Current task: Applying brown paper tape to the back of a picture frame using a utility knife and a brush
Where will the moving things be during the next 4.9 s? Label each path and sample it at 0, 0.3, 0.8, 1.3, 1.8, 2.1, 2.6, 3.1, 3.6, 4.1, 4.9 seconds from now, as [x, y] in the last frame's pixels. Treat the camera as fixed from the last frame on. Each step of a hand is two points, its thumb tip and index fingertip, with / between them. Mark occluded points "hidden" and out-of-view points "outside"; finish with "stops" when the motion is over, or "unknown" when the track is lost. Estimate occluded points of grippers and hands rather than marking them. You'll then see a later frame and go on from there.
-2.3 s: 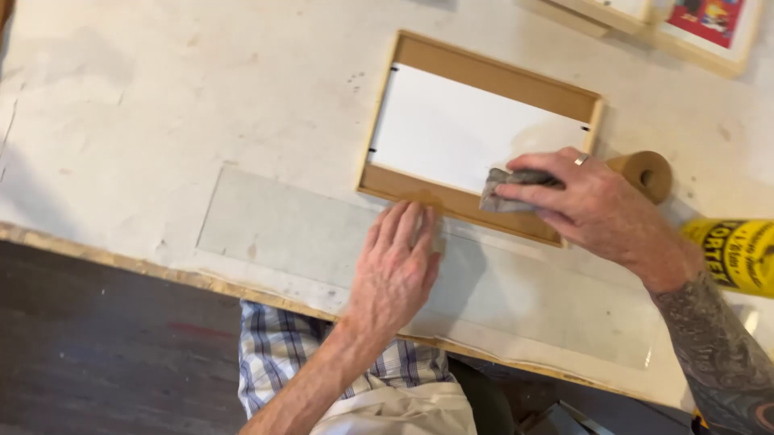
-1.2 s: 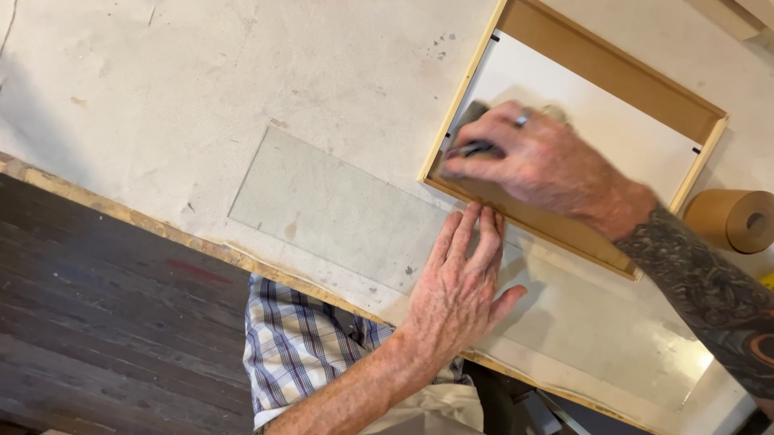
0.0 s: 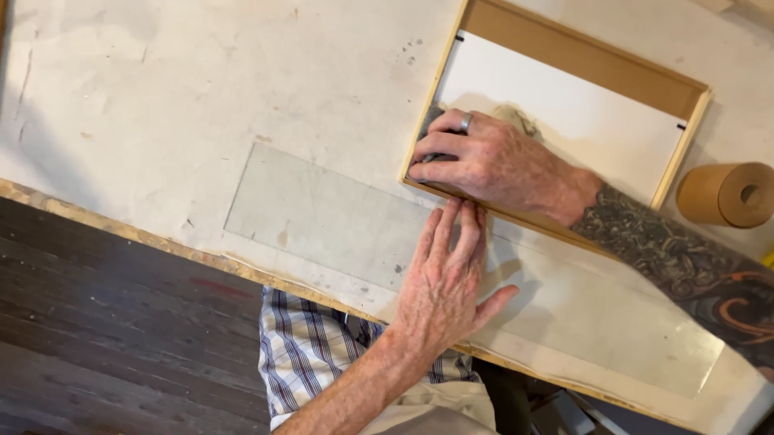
grey rag: [496, 121] [483, 144] [623, 210] [645, 170] [603, 195] [472, 129] [464, 134] [456, 125] [463, 172] [483, 173] outside
left hand: [519, 288]/[480, 209] [514, 281]/[478, 212] [508, 277]/[472, 211] [511, 290]/[474, 216] [519, 296]/[476, 209] [518, 290]/[475, 208] [513, 292]/[471, 211] [515, 294]/[473, 209] [497, 307]/[466, 233] [434, 158]/[431, 115] [518, 264]/[494, 193]
right hand: [424, 172]/[415, 170] [483, 190]/[461, 190] [654, 245]/[614, 248] [689, 217]/[644, 204] [615, 223]/[575, 221] [451, 177]/[431, 177] [442, 174]/[423, 177] [434, 170]/[418, 174] [448, 206]/[430, 184] [434, 188]/[430, 197] outside

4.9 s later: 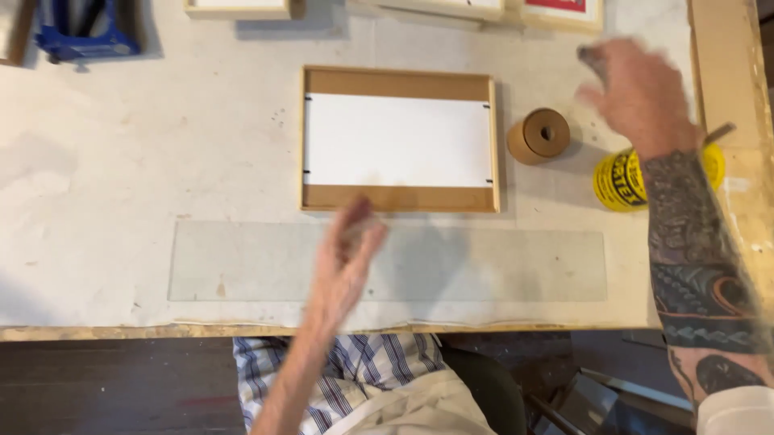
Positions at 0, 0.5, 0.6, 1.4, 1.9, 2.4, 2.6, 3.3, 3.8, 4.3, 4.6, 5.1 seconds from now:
grey rag: [593, 58] [592, 110] stops
wooden picture frame with brown taped edges: [399, 140] [399, 148] [400, 146] [411, 130] [413, 124] stops
roll of brown paper tape: [538, 135] [538, 135] [538, 135] [538, 135] [538, 135] [556, 145] [518, 204] [426, 188] [443, 188] stops
left hand: [382, 229]/[366, 194] [442, 209]/[403, 212] [432, 207]/[402, 212] [361, 140]/[337, 124] [445, 140]/[429, 94] [574, 180]/[550, 108] [545, 226]/[503, 163] [336, 195]/[324, 173] [347, 208]/[343, 192] [343, 208]/[339, 199] stops
right hand: [577, 89]/[585, 52] [391, 80]/[405, 76] [391, 79]/[405, 74] [466, 130]/[483, 129] [479, 179]/[494, 155] [522, 228]/[577, 195] [489, 226]/[528, 197] [414, 220]/[423, 165] [434, 215]/[441, 168] stops

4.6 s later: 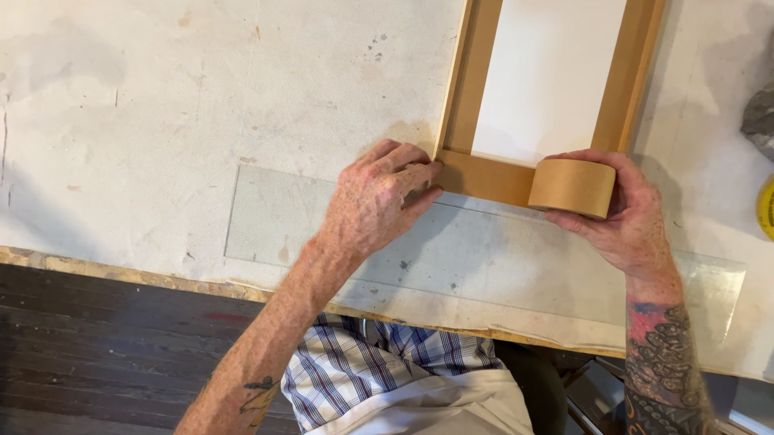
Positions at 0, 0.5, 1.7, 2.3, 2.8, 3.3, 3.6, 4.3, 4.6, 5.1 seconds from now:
roll of brown paper tape: [572, 188] [573, 187] [572, 188] [700, 218] [685, 214] [651, 213] [648, 207] [700, 219] [718, 208] [701, 224]
left hand: [436, 186]/[435, 173] [439, 186]/[435, 176] [431, 179]/[434, 176] [438, 184]/[443, 176] [436, 185]/[442, 175] [429, 185]/[434, 180] [438, 183]/[440, 177] [565, 201]/[582, 185] [591, 245]/[587, 229] [668, 334]/[668, 323]
right hand: [548, 217]/[576, 159] [547, 217]/[575, 159] [549, 219]/[573, 161] [672, 247]/[696, 195] [664, 245]/[677, 190] [638, 243]/[651, 180] [631, 238]/[643, 163] [677, 232]/[724, 186] [709, 218]/[751, 181] [762, 299]/[765, 264]

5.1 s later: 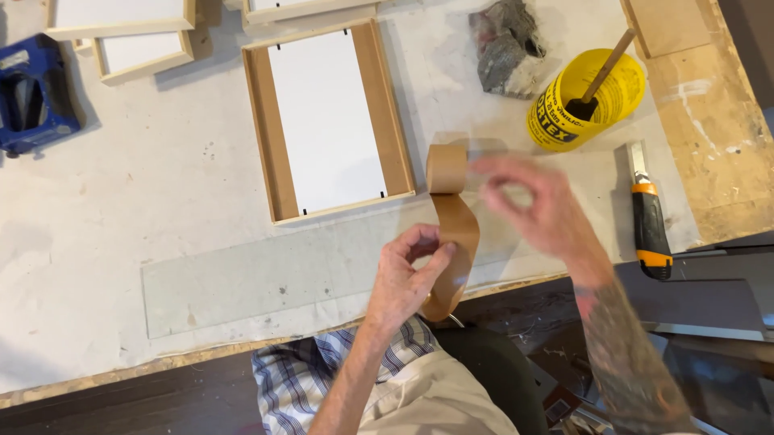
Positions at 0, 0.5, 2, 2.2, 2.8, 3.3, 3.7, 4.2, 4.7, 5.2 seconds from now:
black and orange utility knife: [648, 214] [648, 214] [648, 214] [648, 214] [648, 214] [648, 214] [648, 214] [646, 198] [554, 215] [529, 193]
left hand: [454, 249]/[454, 241] [451, 193]/[448, 172] [467, 189]/[463, 181] [450, 188]/[449, 180] [446, 194]/[453, 195] [450, 203]/[453, 200] [453, 207]/[456, 204] [440, 202]/[440, 188] [436, 216]/[440, 192] [460, 217]/[446, 194]
right hand: [477, 195]/[466, 171] [465, 189]/[466, 174] [464, 184]/[468, 181] [502, 186]/[504, 178] [460, 201]/[458, 195] [460, 201]/[465, 195] [460, 210]/[468, 203] [632, 214]/[656, 194] [558, 229]/[537, 203] [529, 200]/[509, 177]

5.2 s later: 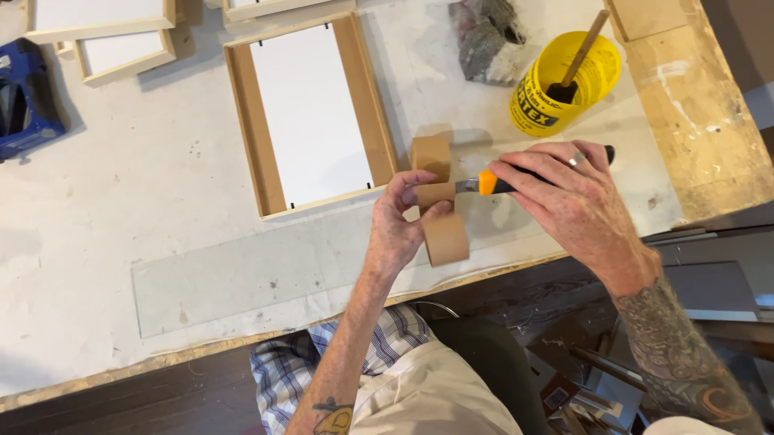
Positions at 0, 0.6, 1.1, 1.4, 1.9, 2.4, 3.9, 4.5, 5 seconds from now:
roll of brown paper tape: [431, 156] [431, 156] [431, 156] [431, 156] [430, 153] [429, 123] [430, 102] stops
strip of brown paper tape: hidden hidden [435, 230] [430, 177] [410, 217] [388, 289] [406, 295] [376, 227] [411, 278]
black and orange utility knife: [514, 178] [520, 181] [621, 171] [610, 187] [620, 198] stops
left hand: [449, 206]/[435, 183] [432, 216]/[439, 182] [435, 195]/[440, 185] [414, 137]/[419, 107] [384, 167]/[411, 157] [371, 247]/[372, 236] [342, 244]/[351, 237] [262, 258]/[266, 248] [351, 271]/[369, 255]
right hand: [516, 184]/[494, 162] [515, 194]/[498, 167] [604, 189]/[633, 152] [600, 198]/[622, 176] [466, 167]/[442, 144] [437, 124]/[429, 100] [359, 273]/[357, 257] [458, 235]/[464, 224] [410, 237]/[400, 225]

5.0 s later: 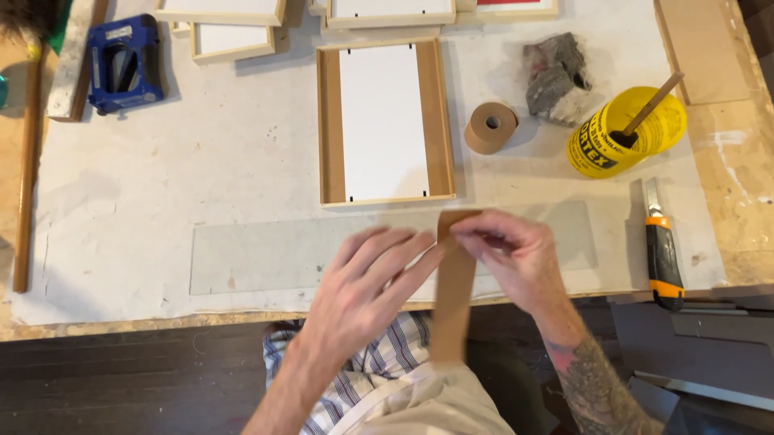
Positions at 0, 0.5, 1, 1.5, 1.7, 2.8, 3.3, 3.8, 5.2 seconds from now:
strip of brown paper tape: [453, 284] [471, 255] [402, 244] [404, 248] [390, 249] stops
wooden-handled brush: [647, 109] [647, 109] [647, 109] [650, 118] [648, 126] [678, 128] [710, 116] hidden [380, 247]
yellow plastic glue tub: [626, 132] [626, 132] [626, 132] [626, 132] [626, 132] [623, 160] [624, 148] [618, 142] [618, 142]
left hand: [415, 260]/[439, 247] [397, 214]/[410, 210] [378, 266]/[385, 252] [430, 250]/[414, 250] [582, 219]/[547, 143] [613, 189]/[632, 118] [626, 180]/[608, 113] [470, 237]/[472, 227] [342, 262]/[343, 258]
right hand: [464, 244]/[457, 231] [480, 272]/[494, 254] [452, 245]/[443, 231] [661, 90]/[675, 94] [641, 108]/[654, 115] [670, 101]/[689, 113] outside/[767, 90] unknown

